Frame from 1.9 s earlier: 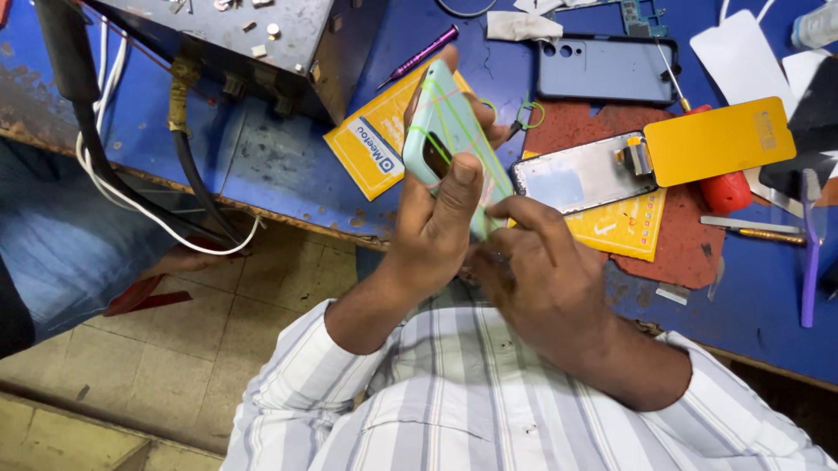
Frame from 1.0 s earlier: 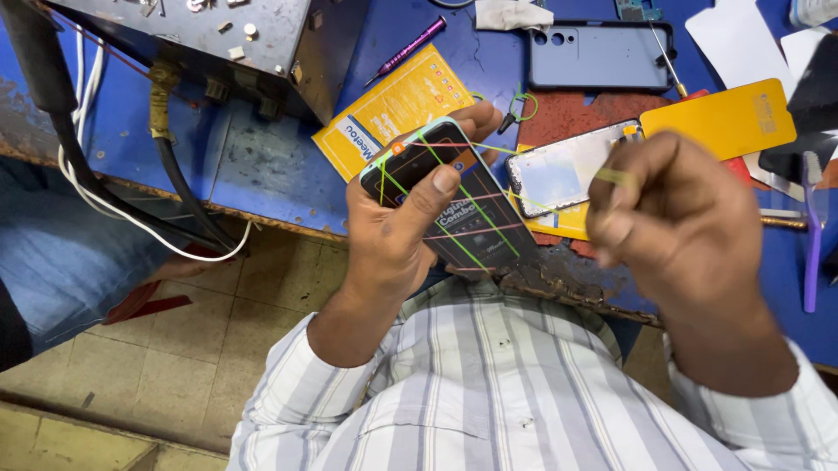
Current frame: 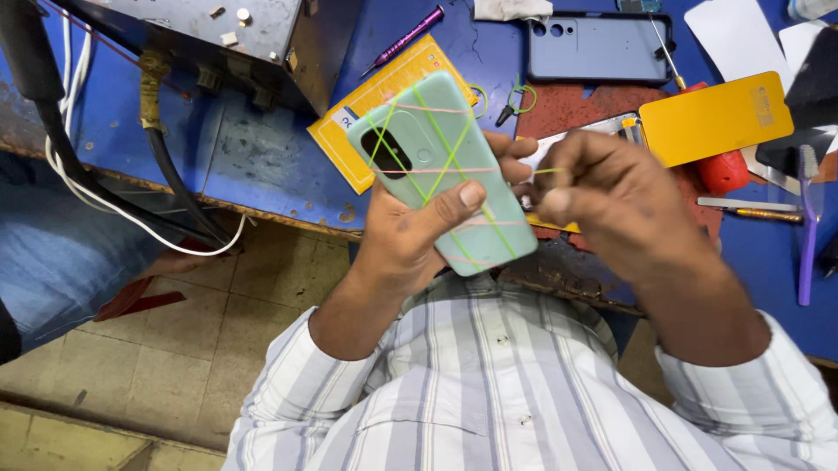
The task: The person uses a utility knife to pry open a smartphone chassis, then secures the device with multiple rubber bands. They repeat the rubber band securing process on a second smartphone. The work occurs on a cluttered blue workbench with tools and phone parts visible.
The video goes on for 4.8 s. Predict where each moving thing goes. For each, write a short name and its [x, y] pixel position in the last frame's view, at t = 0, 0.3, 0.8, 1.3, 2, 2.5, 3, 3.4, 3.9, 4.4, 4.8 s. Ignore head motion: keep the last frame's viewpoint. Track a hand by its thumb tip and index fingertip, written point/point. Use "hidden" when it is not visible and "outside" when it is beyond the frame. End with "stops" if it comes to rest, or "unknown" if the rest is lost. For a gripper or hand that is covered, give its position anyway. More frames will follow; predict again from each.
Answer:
mint green smartphone: [443, 173] [416, 156] [386, 141] [452, 166] [492, 183] [517, 217] [535, 221] [542, 221] [523, 213] [531, 192] [551, 172]
left hand: [471, 189]/[486, 136] [455, 163]/[457, 114] [407, 133]/[388, 75] [496, 186]/[470, 117] [481, 167]/[458, 101] [479, 178]/[489, 81] [482, 156]/[512, 115] [495, 149]/[523, 126] [450, 114]/[502, 116] [457, 144]/[500, 108] [491, 183]/[505, 125]
right hand: [555, 205]/[559, 190] [587, 220]/[592, 215] [469, 283]/[458, 234] [489, 262]/[509, 182] [527, 244]/[495, 182] [586, 213]/[486, 202] [610, 205]/[490, 208] [610, 206]/[492, 207] [605, 201]/[496, 199] [549, 236]/[520, 192] [619, 213]/[534, 173]

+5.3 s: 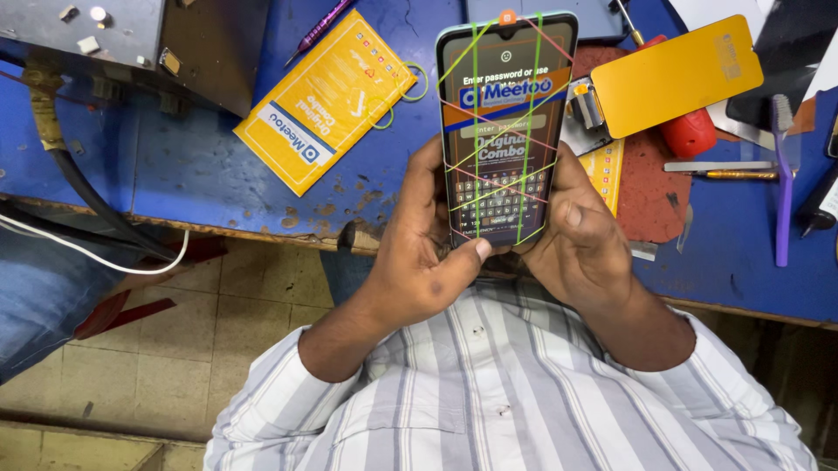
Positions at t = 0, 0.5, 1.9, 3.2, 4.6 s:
mint green smartphone: [503, 135] [503, 139] [497, 143] [497, 139] [479, 142]
left hand: [479, 244]/[456, 128] [487, 228]/[457, 134] [471, 249]/[459, 139] [463, 242]/[460, 137] [448, 232]/[448, 134]
right hand: [569, 203]/[511, 131] [565, 212]/[516, 137] [534, 251]/[510, 153] [526, 245]/[506, 147] [500, 208]/[495, 141]

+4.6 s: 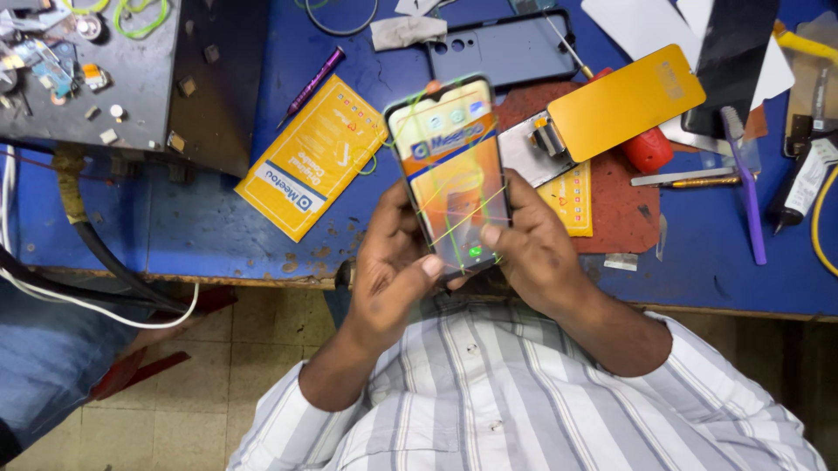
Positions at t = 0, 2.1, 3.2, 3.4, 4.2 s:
yellow-backed phone screen: [626, 103] [626, 103] [625, 154] [623, 151] [645, 135]
dark smartphone chassis: [526, 150] [526, 150] [526, 141] [528, 130] [512, 141]
left hand: [430, 263]/[423, 174] [412, 229]/[393, 175] [499, 228]/[489, 113] [549, 218]/[529, 92] [591, 210]/[579, 81]
right hand: [478, 236]/[469, 175] [684, 108]/outside [649, 190]/[607, 112] [651, 191]/[613, 110] [595, 218]/[608, 121]

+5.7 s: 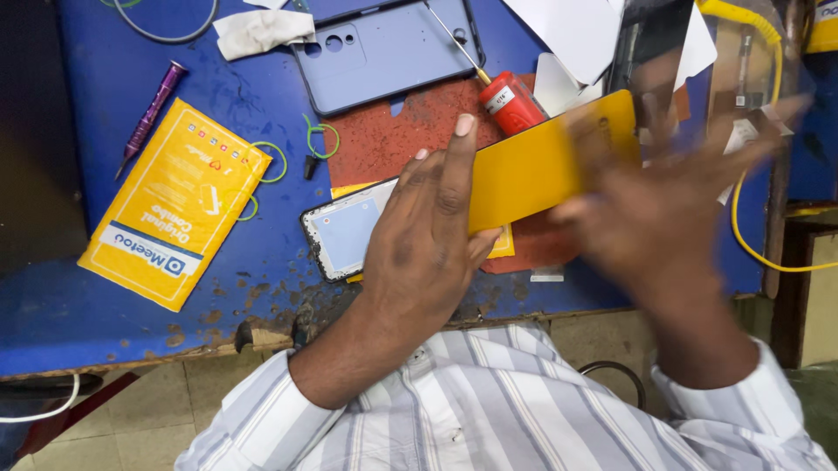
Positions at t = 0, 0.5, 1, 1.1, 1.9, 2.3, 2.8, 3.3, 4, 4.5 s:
yellow-backed phone screen: [547, 165] [577, 164] [564, 181] [557, 179] [475, 209] [397, 231] [385, 227] [387, 222] [389, 216] [390, 215]
dark smartphone chassis: [360, 228] [368, 225] [367, 225] [363, 225] [393, 220] [393, 220] [389, 226] [387, 221] [382, 216] [379, 215]
left hand: [504, 235]/[460, 123] [511, 240]/[461, 128] [519, 252]/[467, 144] [510, 254]/[457, 142] [456, 297]/[397, 166] [409, 301]/[329, 173] [363, 292]/[294, 188] [359, 280]/[306, 190] [358, 277]/[312, 180] [345, 237]/[272, 159]
right hand: [571, 198]/[586, 105] [609, 225]/[639, 111] [559, 224]/[584, 106] [554, 223]/[579, 109] [481, 266]/[474, 143] [457, 260]/[449, 143] [463, 242]/[456, 144] [469, 241]/[459, 149] [470, 245]/[440, 194] [461, 229]/[442, 197]

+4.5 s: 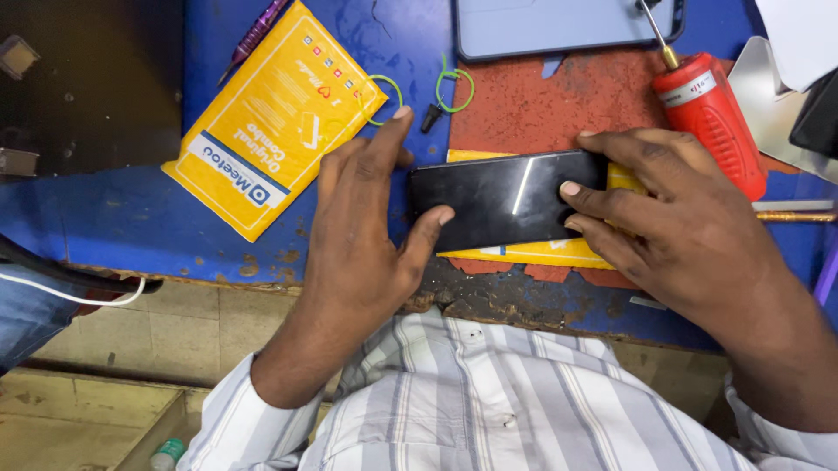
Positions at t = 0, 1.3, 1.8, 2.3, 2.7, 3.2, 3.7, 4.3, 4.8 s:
yellow-backed phone screen: [508, 200] [526, 271] [501, 243] [490, 232] [464, 264] [455, 270] [422, 298] [284, 285] [300, 279]
dark smartphone chassis: [508, 203] [528, 278] [495, 250] [484, 235] [461, 272] [455, 278] [420, 304] [262, 296] [270, 292]
green rubber band: [382, 99] [382, 99] [382, 99] [382, 99] [382, 99] [382, 99] [382, 99] [382, 99] [376, 82]
left hand: [449, 212]/[404, 108] [471, 274]/[484, 250] [521, 274]/[520, 193] [519, 258]/[539, 171] [495, 284]/[519, 219] [493, 297]/[521, 233] [457, 311]/[478, 245] [318, 273]/[303, 202] [326, 264]/[327, 195]
right hand: [576, 232]/[570, 192] [574, 273]/[583, 239] [561, 252]/[566, 230] [539, 251]/[542, 226] [529, 284]/[540, 228] [513, 277]/[511, 246] [501, 285]/[481, 253] [394, 136]/[399, 117] [391, 123]/[399, 92]

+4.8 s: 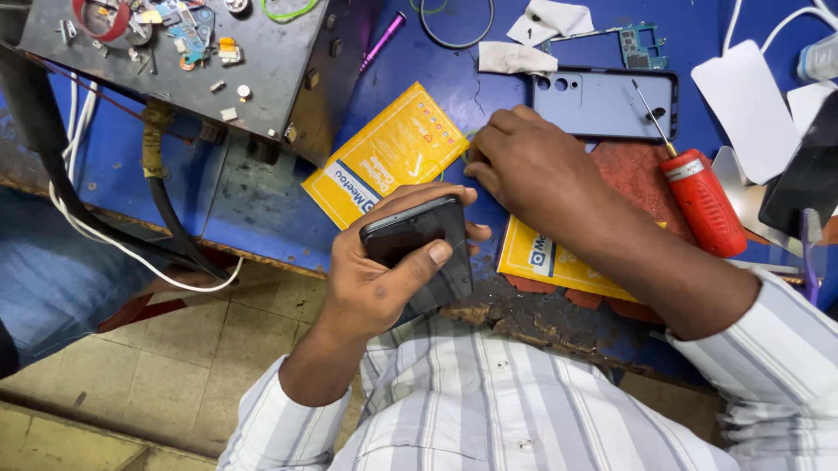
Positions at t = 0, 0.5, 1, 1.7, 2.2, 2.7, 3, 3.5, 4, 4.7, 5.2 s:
yellow-backed phone screen: [422, 255] [447, 266] [523, 282] [506, 286] [544, 279] [525, 294] [549, 290] [540, 285] [521, 272] [571, 323] [585, 299]
dark smartphone chassis: [419, 247] [444, 257] [525, 275] [506, 275] [543, 275] [526, 283] [548, 286] [541, 276] [522, 259] [569, 317] [582, 296]
green rubber band: [470, 144] [479, 208] [603, 251] [658, 250] [531, 279] [601, 282] [556, 290] [546, 286] [523, 264] [605, 291] [567, 302]
left hand: [443, 246]/[456, 196] [460, 273]/[481, 224] [522, 304]/[552, 265] [531, 299]/[557, 253] [524, 305]/[554, 252] [543, 318]/[573, 271] [521, 316]/[554, 266] [547, 308]/[575, 272] [540, 296]/[564, 257] [560, 318]/[613, 242] [553, 290]/[603, 180]
right hand: [475, 172]/[484, 153] [509, 212]/[516, 207] [577, 297]/[568, 224] [761, 205]/[740, 231] [550, 301]/[587, 249] [717, 237]/[697, 263] [566, 331]/[561, 252] [623, 287]/[650, 304] [623, 266]/[660, 269] [644, 303]/[627, 257] [561, 310]/[584, 267]

